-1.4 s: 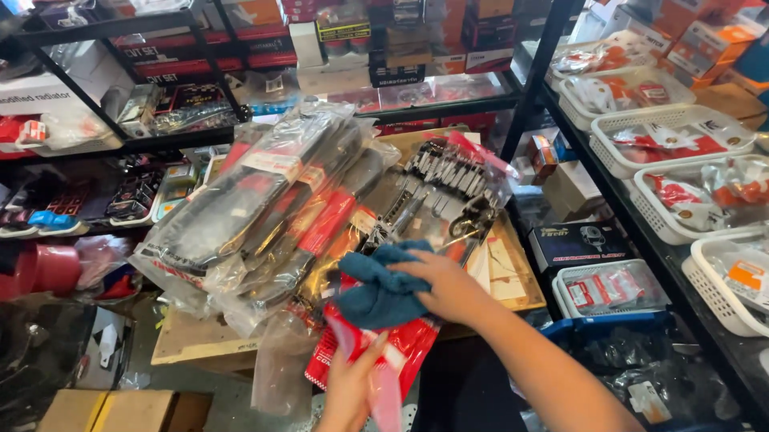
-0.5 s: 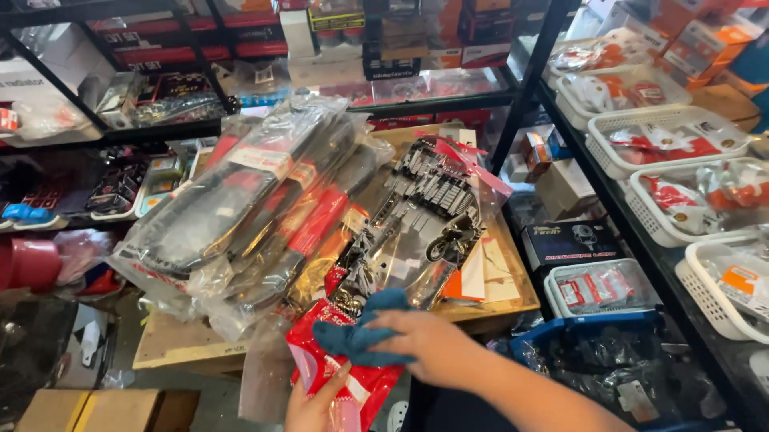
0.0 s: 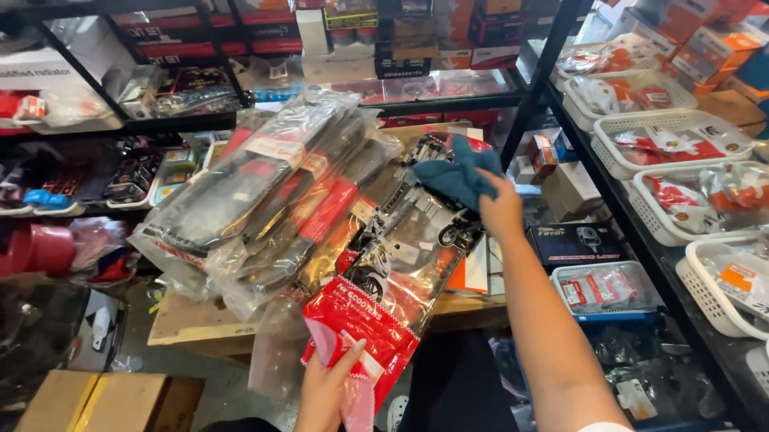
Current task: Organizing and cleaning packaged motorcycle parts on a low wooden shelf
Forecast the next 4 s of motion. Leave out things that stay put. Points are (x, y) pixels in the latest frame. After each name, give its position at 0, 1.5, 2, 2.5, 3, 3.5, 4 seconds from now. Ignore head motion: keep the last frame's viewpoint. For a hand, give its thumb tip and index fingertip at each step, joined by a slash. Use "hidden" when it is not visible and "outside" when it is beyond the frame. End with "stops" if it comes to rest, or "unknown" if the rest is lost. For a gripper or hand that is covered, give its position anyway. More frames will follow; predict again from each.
teal cleaning cloth: (459, 173) (450, 204) (450, 176) (418, 194) (379, 244) (463, 186) (476, 190)
belt in red and pink packet: (399, 264) (366, 282) (345, 285) (332, 275) (379, 278) (378, 286) (381, 285)
left hand: (357, 350)/(352, 333) (321, 361)/(333, 336) (213, 391)/(235, 364) (290, 357)/(293, 333) (308, 363)/(307, 339) (317, 358)/(317, 332) (326, 349)/(325, 328)
right hand: (487, 199)/(478, 172) (442, 238)/(422, 210) (447, 204)/(439, 176) (407, 228)/(383, 201) (388, 299)/(363, 262) (451, 214)/(442, 188) (480, 225)/(469, 196)

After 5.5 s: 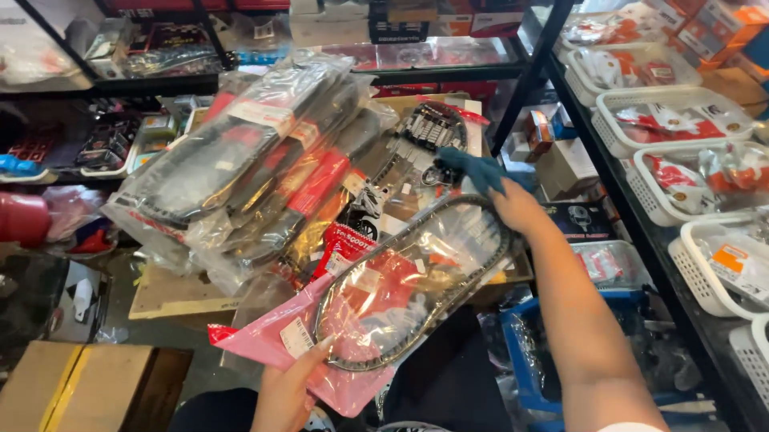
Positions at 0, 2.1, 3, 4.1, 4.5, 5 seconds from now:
teal cleaning cloth: (483, 172) (474, 145) (435, 198) (383, 233) (457, 157) (482, 169)
belt in red and pink packet: (390, 288) outside stops
belt in red and pink packet: (387, 192) (387, 192) (387, 252) (373, 264) (377, 275) (377, 278)
left hand: (321, 352)/(320, 327) (196, 413)/(227, 418) (325, 377)/(335, 362) (307, 384)/(309, 368) (301, 398)/(304, 375) (285, 388)/(295, 377)
right hand: (492, 195)/(490, 181) (481, 182)/(503, 184) (434, 222)/(429, 195) (396, 282)/(360, 265) (471, 177)/(472, 152) (485, 176)/(485, 152)

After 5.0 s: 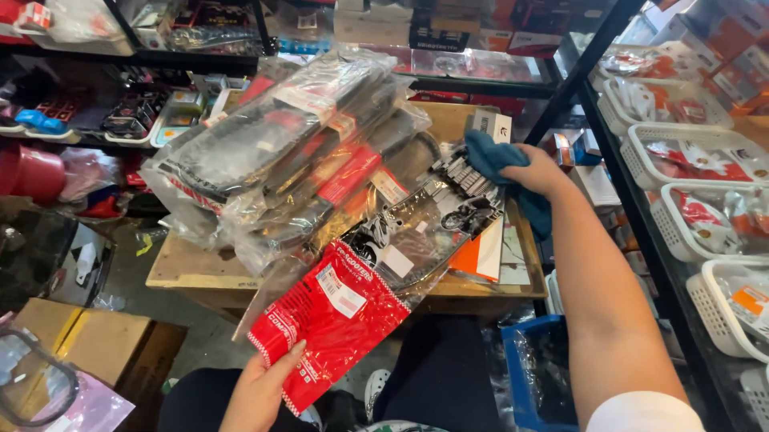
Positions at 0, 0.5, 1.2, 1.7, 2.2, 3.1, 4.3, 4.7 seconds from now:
teal cleaning cloth: (502, 168) (512, 183) (553, 198) (495, 167) (406, 235) (474, 157) hidden hidden
belt in red and pink packet: (384, 266) (386, 275) (418, 227) (393, 260) (412, 248) (405, 245) outside outside
left hand: (296, 351)/(306, 343) (289, 358)/(299, 350) (286, 348)/(293, 311) (295, 355)/(249, 319) (330, 327)/(338, 325) (349, 311)/(363, 302) outside outside
right hand: (505, 175)/(507, 153) (506, 190)/(519, 170) (558, 168)/(560, 132) (490, 195)/(509, 159) (402, 290)/(377, 249) (466, 182)/(461, 149) unknown

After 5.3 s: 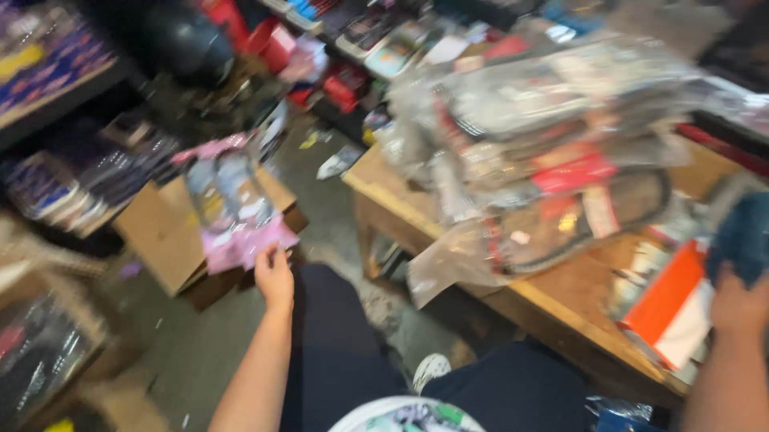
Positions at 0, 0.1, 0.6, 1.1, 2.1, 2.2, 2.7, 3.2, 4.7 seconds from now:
teal cleaning cloth: (741, 234) (744, 258) (753, 261) (760, 268) outside outside outside (696, 331) outside
orange and white belt box: (675, 300) (675, 300) (675, 300) (675, 300) (675, 300) (675, 300) (704, 309) (669, 333) (645, 320)
left hand: (280, 252)/(277, 246) (318, 223)/(321, 212) (504, 164)/(497, 100) (491, 153)/(491, 100) (518, 171)/(526, 61) (559, 242)/(602, 138) (634, 395)/(689, 333) (572, 362)/(604, 295) (552, 345)/(589, 301)
right hand: (729, 268)/(742, 258) (725, 282)/(758, 279) (729, 279)/(749, 271) (729, 284)/(730, 277) outside outside outside/(764, 341) (636, 339)/(646, 309) (752, 325)/outside

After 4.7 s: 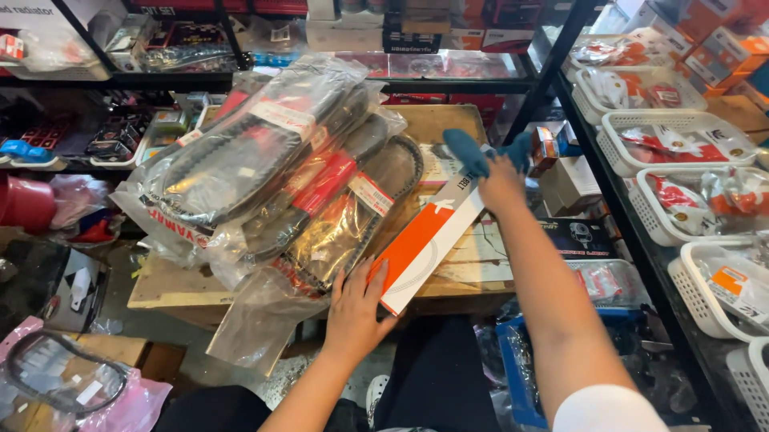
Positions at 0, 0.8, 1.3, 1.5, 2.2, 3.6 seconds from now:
teal cleaning cloth: (487, 156) (445, 202) (417, 255) (462, 196) (404, 274) (433, 247)
orange and white belt box: (433, 234) (429, 235) (436, 241) (426, 245) (437, 224) (410, 236)
left hand: (397, 311)/(384, 263) (380, 310)/(373, 289) (393, 332)/(342, 290) (389, 334)/(343, 287) (390, 328)/(326, 283) (360, 314)/(363, 307)
right hand: (484, 179)/(487, 156) (453, 230)/(464, 197) (398, 287)/(378, 255) (448, 207)/(449, 185) (376, 314)/(364, 271) (433, 301)/(423, 272)

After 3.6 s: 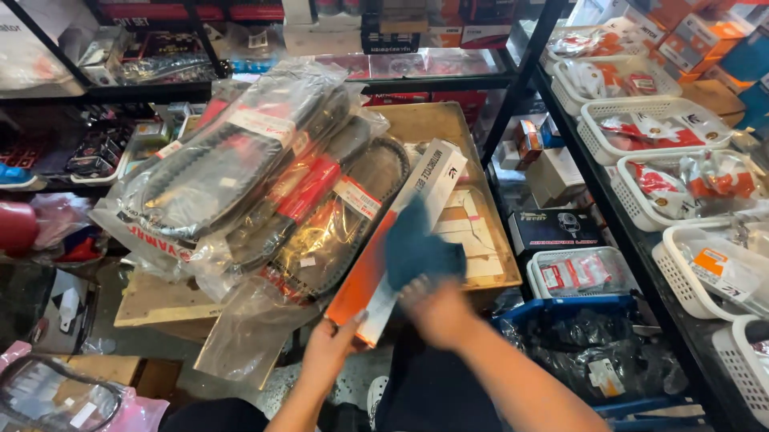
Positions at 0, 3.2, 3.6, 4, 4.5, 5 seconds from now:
teal cleaning cloth: (418, 250) hidden hidden (482, 213) (538, 233) (541, 223)
orange and white belt box: (394, 240) outside outside outside hidden hidden
black belt in clear bag: (226, 154) (226, 154) (226, 154) (244, 193) (321, 224) (430, 274)
left hand: (350, 321)/(354, 313) outside (127, 409)/(26, 412) (231, 288)/(172, 241) (299, 331)/(281, 303) (409, 350)/(391, 300)

